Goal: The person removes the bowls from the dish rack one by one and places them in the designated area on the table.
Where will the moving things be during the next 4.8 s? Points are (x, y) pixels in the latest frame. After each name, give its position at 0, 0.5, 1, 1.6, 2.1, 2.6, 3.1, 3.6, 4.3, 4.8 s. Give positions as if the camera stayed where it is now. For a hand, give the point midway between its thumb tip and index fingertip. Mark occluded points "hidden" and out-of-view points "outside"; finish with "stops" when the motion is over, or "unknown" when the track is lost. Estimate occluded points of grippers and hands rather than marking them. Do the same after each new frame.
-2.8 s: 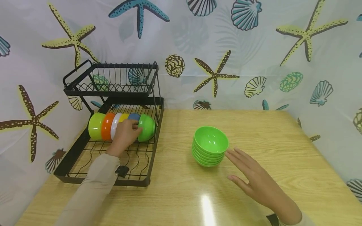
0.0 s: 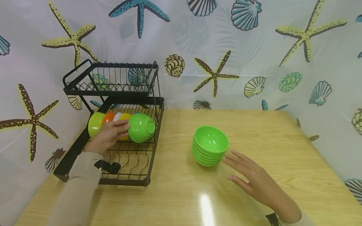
bright green plastic bowl: (141, 127) (141, 126) (143, 127) (152, 134) (171, 153) (189, 166) (195, 173) (197, 173) (197, 172) (207, 151)
left hand: (134, 123) (134, 122) (137, 121) (146, 131) (160, 149) (178, 172) (184, 179) (186, 179) (187, 180) (176, 160)
right hand: (225, 166) (225, 166) (226, 166) (226, 166) (222, 165) (217, 167) (212, 176) (210, 183) (212, 182) (219, 164)

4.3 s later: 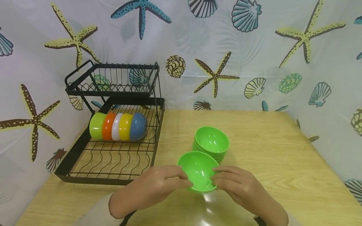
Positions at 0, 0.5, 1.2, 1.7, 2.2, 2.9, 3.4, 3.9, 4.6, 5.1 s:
bright green plastic bowl: (199, 171) (208, 150) (215, 137) stops
left hand: (188, 180) (177, 160) (168, 159) (168, 160) (169, 160) (160, 136) (146, 119) (140, 120) (139, 122) (138, 122)
right hand: (213, 182) (220, 164) (222, 148) (220, 149) (218, 149) (223, 154) (225, 160) (225, 161) stops

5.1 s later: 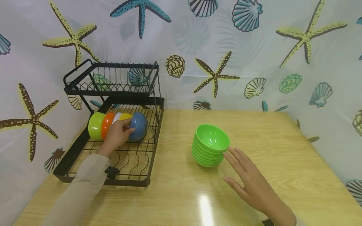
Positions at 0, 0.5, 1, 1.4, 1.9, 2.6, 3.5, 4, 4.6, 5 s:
blue plastic bowl: (139, 126) (139, 126) (141, 126) (143, 126) (152, 132) (176, 161) (193, 173) (193, 172) (213, 141) (215, 131)
left hand: (137, 122) (136, 122) (137, 122) (138, 123) (146, 131) (168, 161) (183, 179) (183, 179) (160, 156) (154, 154)
right hand: (223, 163) (223, 163) (224, 164) (224, 164) (222, 162) (214, 168) (208, 186) (207, 186) (222, 159) (221, 145)

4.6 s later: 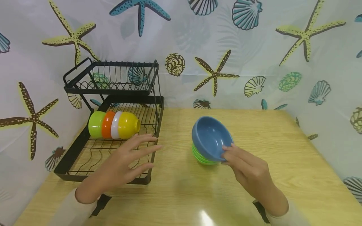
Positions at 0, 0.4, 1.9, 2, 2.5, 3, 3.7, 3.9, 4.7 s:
blue plastic bowl: (213, 139) (215, 129) stops
left hand: (161, 155) (154, 152) (150, 150) (150, 151) (150, 147) (141, 122) (130, 119) stops
right hand: (222, 157) (221, 144) (223, 145) (222, 145) (218, 148) (227, 156) (230, 162) stops

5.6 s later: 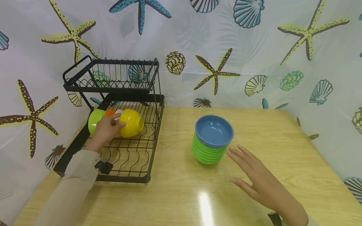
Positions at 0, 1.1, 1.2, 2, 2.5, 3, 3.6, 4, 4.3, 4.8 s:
yellow plastic bowl: (131, 123) (134, 126) (134, 126) (140, 128) (149, 131) (162, 141) (177, 155) (185, 163) (190, 169) (192, 169)
left hand: (128, 118) (131, 123) (130, 124) (134, 128) (142, 133) (152, 144) (166, 162) (171, 169) (177, 176) (180, 179)
right hand: (228, 163) (228, 163) (227, 163) (229, 163) (229, 163) (226, 163) (214, 165) (205, 175) (204, 182) (207, 180)

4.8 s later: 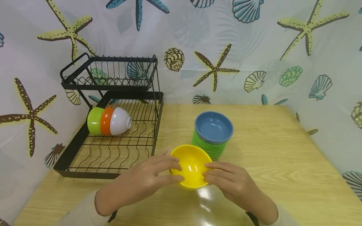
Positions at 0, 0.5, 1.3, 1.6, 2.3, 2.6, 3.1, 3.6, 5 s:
yellow plastic bowl: (191, 166) (193, 162) (213, 131) (219, 119) (215, 123) stops
left hand: (180, 176) (167, 150) (159, 148) (159, 149) (160, 153) (161, 156) (159, 150) (147, 130) (121, 115)
right hand: (206, 176) (209, 172) (226, 145) (228, 134) (226, 135) (226, 135) (222, 134) (227, 143) (236, 159)

